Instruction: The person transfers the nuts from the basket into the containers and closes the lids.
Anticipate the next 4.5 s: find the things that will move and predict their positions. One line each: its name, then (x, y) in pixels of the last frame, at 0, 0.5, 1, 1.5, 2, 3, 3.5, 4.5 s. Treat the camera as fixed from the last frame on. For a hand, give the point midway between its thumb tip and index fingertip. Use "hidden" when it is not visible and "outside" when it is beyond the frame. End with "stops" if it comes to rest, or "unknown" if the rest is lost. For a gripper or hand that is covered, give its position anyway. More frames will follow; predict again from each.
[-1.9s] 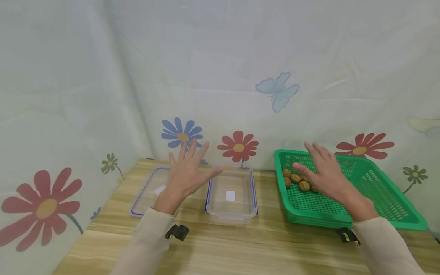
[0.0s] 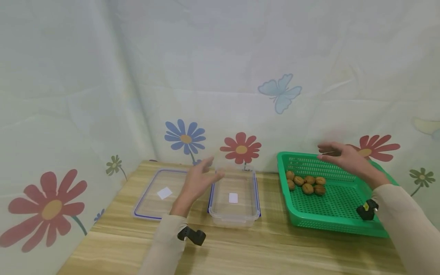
walnut: (320, 181) (320, 181) (320, 181) (320, 181) (320, 181) (315, 164) (308, 154) (272, 162)
left hand: (214, 164) (213, 169) (213, 174) stops
right hand: (311, 151) (309, 159) (311, 165) (313, 173) (314, 179) (308, 163) (301, 153) (269, 161)

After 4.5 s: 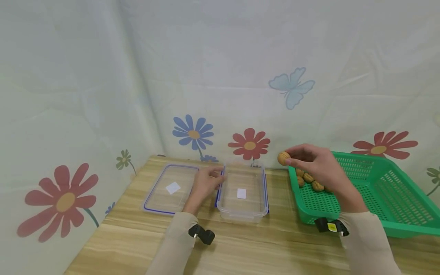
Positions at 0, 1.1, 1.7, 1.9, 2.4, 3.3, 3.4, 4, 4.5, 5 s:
walnut: (283, 158) (243, 184) (231, 198) (229, 201) (228, 205) stops
right hand: (279, 158) (238, 182) (227, 196) (225, 198) (225, 202) (226, 203) (226, 203) (229, 191) (247, 173) (265, 160)

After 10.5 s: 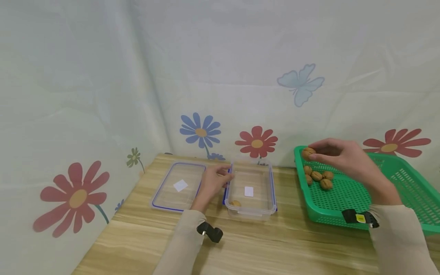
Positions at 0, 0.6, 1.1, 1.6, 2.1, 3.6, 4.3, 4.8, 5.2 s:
walnut: (309, 154) (283, 166) (269, 175) (256, 186) (250, 195) (246, 205) stops
right hand: (303, 153) (279, 164) (265, 174) (252, 183) (244, 192) (241, 204) (241, 200) (249, 189) (265, 177)

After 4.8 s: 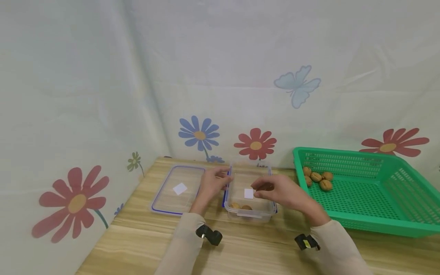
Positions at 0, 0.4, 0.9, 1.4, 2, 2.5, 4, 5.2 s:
walnut: (326, 185) (326, 185) (326, 185) (326, 185) (326, 185) (326, 185) (325, 186) (321, 163)
right hand: (248, 190) (264, 178) (285, 166) (303, 155) (315, 153) (316, 160) (317, 182) (313, 160)

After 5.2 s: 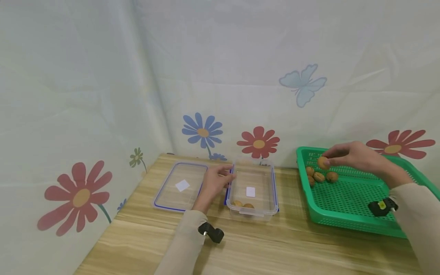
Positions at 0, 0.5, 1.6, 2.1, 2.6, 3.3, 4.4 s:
walnut: (324, 163) (314, 160) (281, 179) (267, 190) (262, 200) (260, 203) (263, 206)
right hand: (316, 160) (308, 158) (277, 177) (262, 186) (255, 196) (253, 200) (253, 199)

